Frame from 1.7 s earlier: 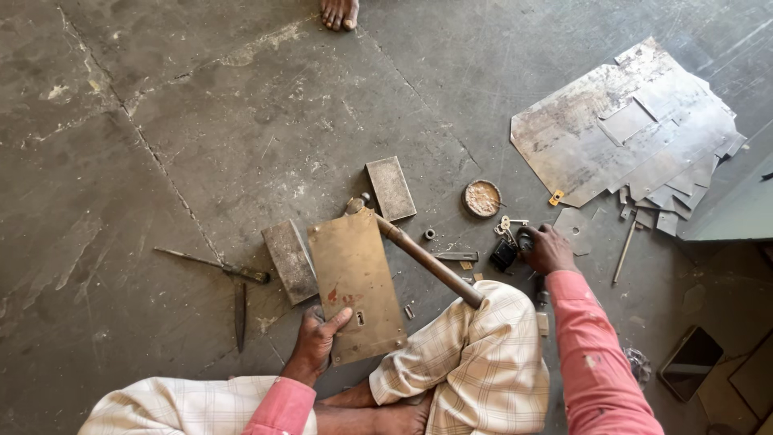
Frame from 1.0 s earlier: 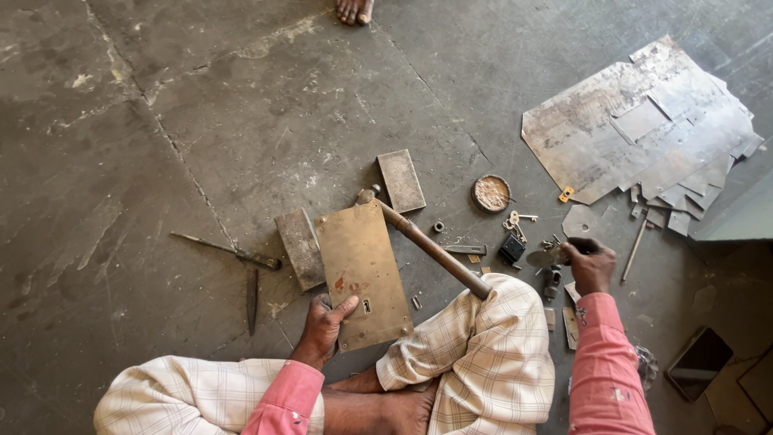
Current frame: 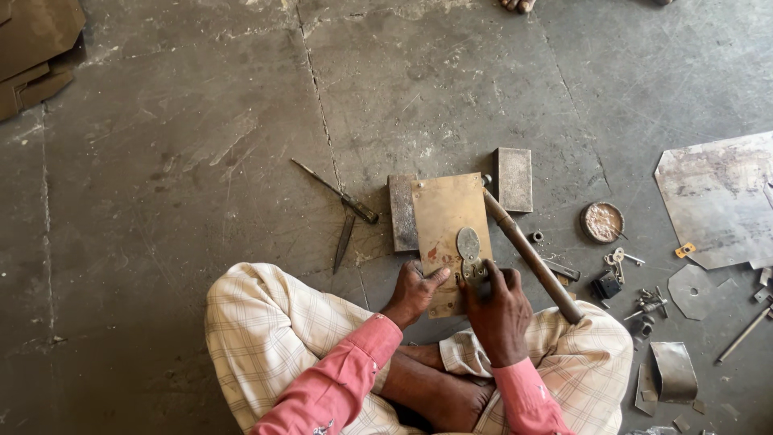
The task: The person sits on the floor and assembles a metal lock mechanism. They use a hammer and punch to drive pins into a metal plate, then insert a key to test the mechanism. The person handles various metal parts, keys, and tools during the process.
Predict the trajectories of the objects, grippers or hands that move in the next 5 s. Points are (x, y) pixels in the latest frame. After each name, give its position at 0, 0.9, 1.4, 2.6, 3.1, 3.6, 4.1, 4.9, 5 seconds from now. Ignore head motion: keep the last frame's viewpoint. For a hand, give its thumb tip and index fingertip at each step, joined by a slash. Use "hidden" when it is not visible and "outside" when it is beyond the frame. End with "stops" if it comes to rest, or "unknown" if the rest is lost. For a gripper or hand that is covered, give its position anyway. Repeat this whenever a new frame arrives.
right hand: (461, 284)/(487, 263) (452, 286)/(472, 269) stops

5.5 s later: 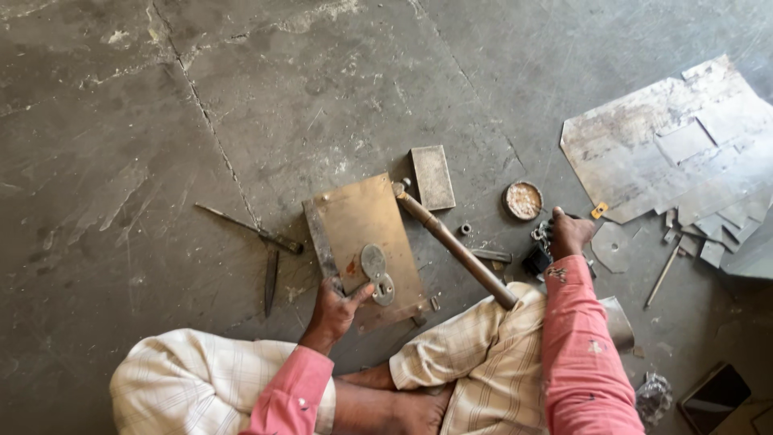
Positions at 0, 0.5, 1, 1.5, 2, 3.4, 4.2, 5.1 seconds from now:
oval metal keyhole cover: (377, 274) (378, 267) (376, 272) (374, 272) (368, 276) (358, 277) (366, 275) (495, 254)
thin marking stick: (542, 210) (543, 196) (540, 197) (399, 302) (387, 306) (372, 291) (410, 295) hidden
right hand: (556, 204)/(555, 214) (545, 197)/(550, 201) (548, 186)/(553, 192) (404, 285)/(406, 286) (397, 288)/(401, 289) (381, 292)/(390, 295) (423, 277)/(415, 275) (517, 252)/(528, 234)

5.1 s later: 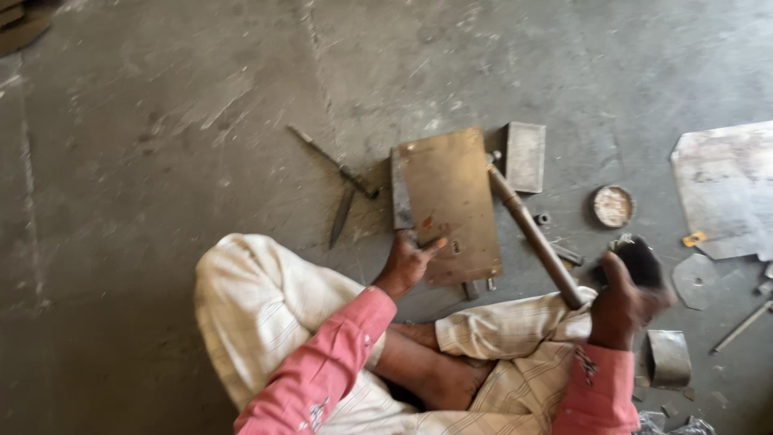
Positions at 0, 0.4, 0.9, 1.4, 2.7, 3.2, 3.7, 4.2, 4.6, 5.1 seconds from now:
rectangular brass lock plate: (451, 208) (446, 208) (445, 203) (454, 214) (745, 277) (751, 298) (712, 309) (491, 185) (446, 175) (450, 172)
oval metal keyhole cover: (623, 248) (740, 330) (706, 326) stops
long thin steel punch: hidden hidden hidden hidden (406, 205) (560, 195) (462, 173) (317, 116) (320, 143) (369, 143)
small steel nut: (542, 219) (542, 219) (542, 219) (542, 219) (542, 219) (545, 203) hidden hidden hidden hidden
thin marking stick: hidden hidden (658, 222) (631, 214) stops
left hand: (445, 242)/(441, 238) (432, 245)/(431, 234) (432, 240)/(430, 240) (436, 244)/(425, 236) (401, 240)/(398, 242) (541, 213)/(535, 210) (456, 192)/(443, 178) (346, 137)/(350, 144) (353, 148)/(347, 149) (394, 152)/(392, 152)
right hand: (611, 257)/(629, 243) (707, 318)/(729, 325) (667, 224)/(663, 222) (598, 219)/(597, 214) (656, 314)/(666, 316) (665, 336)/(672, 335) (659, 338)/(674, 325) (487, 215)/(484, 202) (439, 206)/(442, 195) (438, 203)/(441, 194)

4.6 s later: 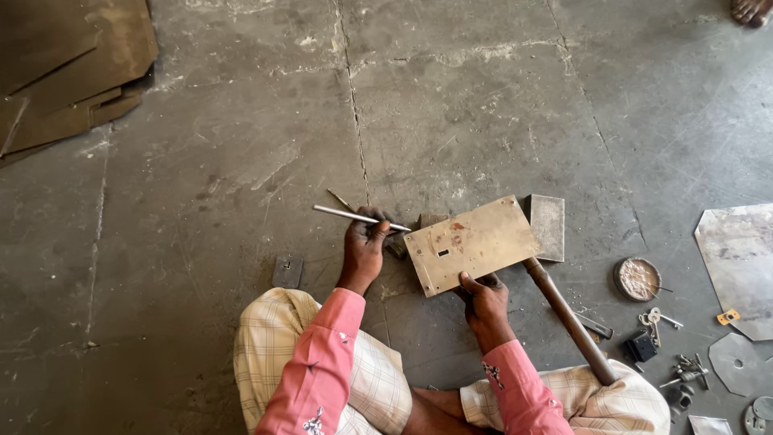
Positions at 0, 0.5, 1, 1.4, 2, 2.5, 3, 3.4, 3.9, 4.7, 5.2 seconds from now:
rectangular brass lock plate: (471, 245) (474, 243) (473, 244) (468, 245) (468, 245) (468, 245) (468, 245) (468, 245) (464, 234) (460, 231) (455, 231)
ball-peen hammer: (565, 313) (565, 313) (565, 313) (565, 305) (621, 252) (526, 277) (524, 264) (535, 268) (522, 249) stops
long thin steel punch: (360, 217) (402, 216) (433, 218) (434, 219) (442, 228) (440, 239) (438, 237) (434, 233) (412, 210) (424, 216) (438, 230)
left hand: (388, 221)/(383, 222) (423, 225)/(421, 225) (442, 228)/(440, 218) (441, 231)/(440, 223) (449, 235)/(445, 224) (441, 237)/(454, 224) (441, 235)/(448, 219) (434, 235)/(445, 229) (426, 217)/(427, 212) (433, 227)/(433, 223) (440, 232)/(441, 225)
right hand: (465, 274)/(468, 264) (465, 271)/(467, 263) (462, 269)/(464, 263) (531, 282)/(554, 277) (591, 292)/(613, 291) (537, 321)/(548, 316) (541, 321)/(561, 315) (506, 298)/(520, 302) (489, 250)/(499, 245) (481, 246)/(496, 240) (489, 255)/(498, 254)

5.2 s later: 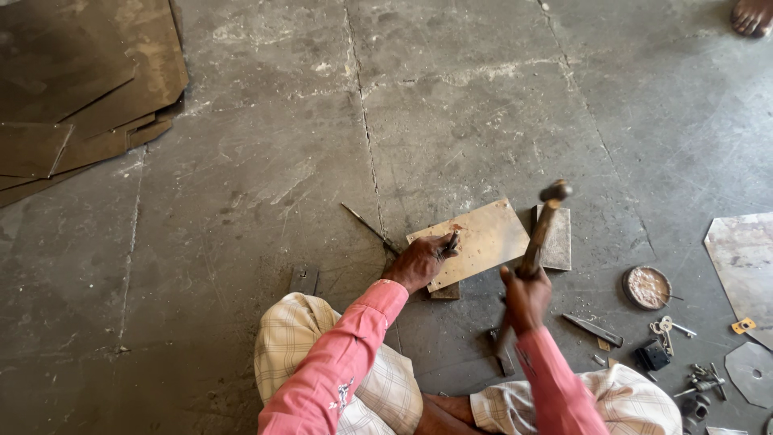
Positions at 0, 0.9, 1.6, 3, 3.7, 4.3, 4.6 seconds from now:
rectangular brass lock plate: (469, 245) (469, 245) (475, 249) (483, 263) (487, 273) stops
ball-peen hammer: (531, 260) (520, 283) (487, 390) (487, 390) (487, 390) (494, 389) (502, 374)
long thin steel punch: (452, 243) (455, 245) (436, 231) (378, 256) stops
thick tapered steel punch: (593, 330) (593, 330) (593, 330) (589, 323) (440, 252) (453, 249) (460, 253)
left hand: (455, 246)/(456, 240) (446, 247)/(458, 235) (437, 231)/(440, 234) (429, 260)/(426, 233) (450, 251)/(449, 243) (461, 245)/(455, 240) (462, 248)/(467, 238)
right hand: (504, 270)/(513, 270) (559, 326)/(554, 340) (493, 263)/(478, 243) (591, 323)/(603, 316) (462, 268)/(472, 242) (515, 421)/(511, 395) (522, 392)/(530, 370)

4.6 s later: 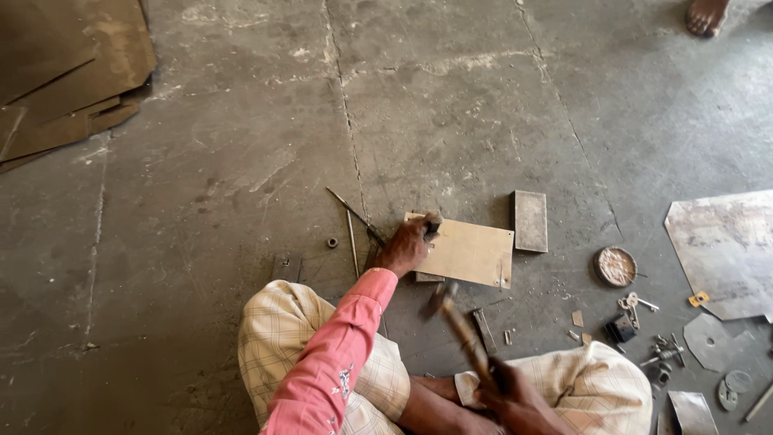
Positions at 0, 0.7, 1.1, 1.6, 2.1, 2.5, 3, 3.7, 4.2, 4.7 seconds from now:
rectangular brass lock plate: (459, 250) (459, 250) (459, 250) (459, 241) (452, 235) (450, 226) (451, 210) (438, 224) (433, 221) (432, 222)
ball-peen hammer: (471, 346) (521, 282) (628, 290) (494, 289) (617, 311) (589, 246) (544, 257) (511, 270) (506, 257) (493, 247)
thick tapered steel punch: (431, 226) (420, 225) (428, 234) (400, 216) (385, 138) stops
left hand: (432, 230)/(438, 220) (423, 232)/(419, 227) (432, 241)/(429, 233) (407, 221)/(388, 223) (405, 224)/(401, 225) (405, 223)/(394, 220) (415, 227)/(408, 223) (409, 251)/(395, 239) (411, 259)/(396, 259) (410, 262)/(395, 257)
right hand: (490, 363)/(497, 342) (515, 325)/(541, 277) (535, 319)/(552, 319) (489, 330)/(507, 287) (545, 297)/(554, 295) (516, 291)/(521, 285) (524, 298)/(536, 293) (508, 311)/(522, 308) (509, 297)/(525, 292) (494, 284)/(507, 278)

